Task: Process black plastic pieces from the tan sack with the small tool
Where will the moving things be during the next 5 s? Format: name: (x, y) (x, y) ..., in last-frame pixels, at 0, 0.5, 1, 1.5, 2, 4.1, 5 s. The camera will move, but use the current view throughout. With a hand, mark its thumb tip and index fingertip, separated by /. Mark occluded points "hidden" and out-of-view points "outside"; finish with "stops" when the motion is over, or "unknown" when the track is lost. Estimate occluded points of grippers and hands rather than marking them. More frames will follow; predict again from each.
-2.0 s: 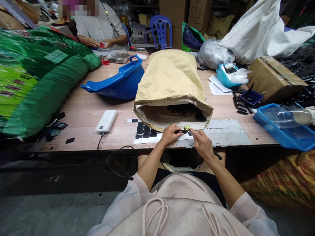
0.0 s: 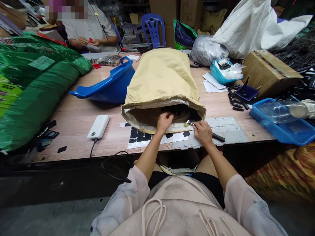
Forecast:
small yellow-tipped hammer: (204, 131) (204, 131) (204, 131) (197, 141) (199, 141) (204, 130) (205, 131)
black plastic piece: hidden (163, 115) (177, 133) (177, 132) (178, 132) hidden hidden
left hand: (172, 116)/(173, 116) (166, 115)/(166, 113) (177, 135)/(179, 132) stops
right hand: (195, 126)/(193, 124) (194, 126)/(193, 124) (195, 126)/(193, 123) (189, 134)/(184, 129) (190, 134)/(185, 128) (193, 127)/(192, 124) (195, 125)/(192, 122)

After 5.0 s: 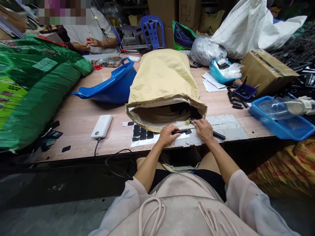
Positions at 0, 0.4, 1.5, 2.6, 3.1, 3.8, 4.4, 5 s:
small yellow-tipped hammer: (205, 129) (198, 139) (205, 128) (205, 128) (205, 128) (205, 128) (203, 134) (198, 140)
left hand: (179, 134)/(179, 130) (180, 133)/(180, 130) (179, 134)/(179, 131) (191, 166)/(193, 163) unknown
right hand: (195, 124)/(193, 121) (188, 133)/(183, 128) (196, 124)/(193, 121) (195, 125)/(193, 123) (195, 125)/(193, 123) (194, 125)/(193, 123) (194, 128)/(190, 123) (189, 134)/(183, 130)

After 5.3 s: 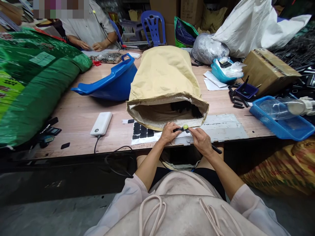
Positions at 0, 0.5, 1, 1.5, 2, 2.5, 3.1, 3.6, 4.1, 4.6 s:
small yellow-tipped hammer: (201, 139) (206, 128) (206, 129) (206, 129) (206, 128) (206, 129) (206, 128) (204, 129) (197, 139) (204, 133)
left hand: (180, 131)/(182, 128) (180, 131)/(181, 128) (181, 132)/(181, 130) (184, 159)/(185, 156) (189, 141)/(192, 140) unknown
right hand: (193, 133)/(187, 127) (196, 123)/(193, 121) (195, 124)/(193, 122) (195, 124)/(193, 122) (195, 125)/(194, 123) (195, 124)/(194, 122) (195, 124)/(193, 122) (196, 123)/(193, 119) (188, 132)/(183, 128) (194, 126)/(190, 122)

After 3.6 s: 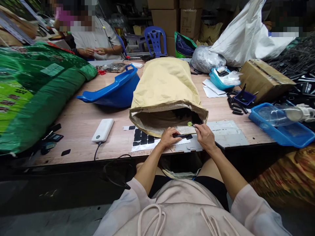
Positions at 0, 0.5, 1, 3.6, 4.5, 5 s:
small yellow-tipped hammer: (204, 135) (197, 145) (204, 140) (203, 134) stops
right hand: (196, 129)/(193, 125) (188, 139)/(183, 135) (194, 133)/(190, 128) (193, 130)/(192, 128) stops

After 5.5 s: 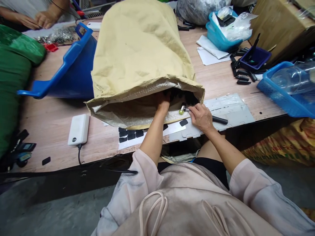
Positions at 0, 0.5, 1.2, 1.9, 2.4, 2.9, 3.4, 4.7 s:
small yellow-tipped hammer: (203, 115) (204, 115) (197, 123) (198, 127) (203, 113) stops
black plastic piece: hidden (171, 119) (173, 118) (173, 118) (173, 119) (182, 134) hidden hidden
right hand: (190, 112)/(188, 110) (190, 112)/(188, 109) (186, 117)/(181, 111) (186, 121)/(180, 115) (190, 109)/(186, 106) (188, 111)/(187, 108) stops

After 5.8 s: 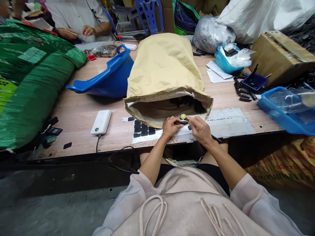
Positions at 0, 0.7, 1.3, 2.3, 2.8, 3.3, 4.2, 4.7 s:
small yellow-tipped hammer: (200, 128) (206, 126) (205, 122) (205, 121) (205, 121) (205, 121) (206, 121) (200, 129)
left hand: (181, 125)/(180, 123) (181, 125)/(180, 123) (181, 128)/(180, 126) (186, 159)/(187, 155) (178, 101)/(178, 106) (178, 104)/(176, 106) (180, 125)/(180, 122) (180, 125)/(180, 122)
right hand: (189, 123)/(184, 118) (195, 119)/(191, 114) (194, 118)/(192, 117) (194, 118)/(192, 117) (194, 118)/(192, 117) (194, 118)/(193, 117) (194, 118)/(193, 116) (190, 123)/(184, 119)

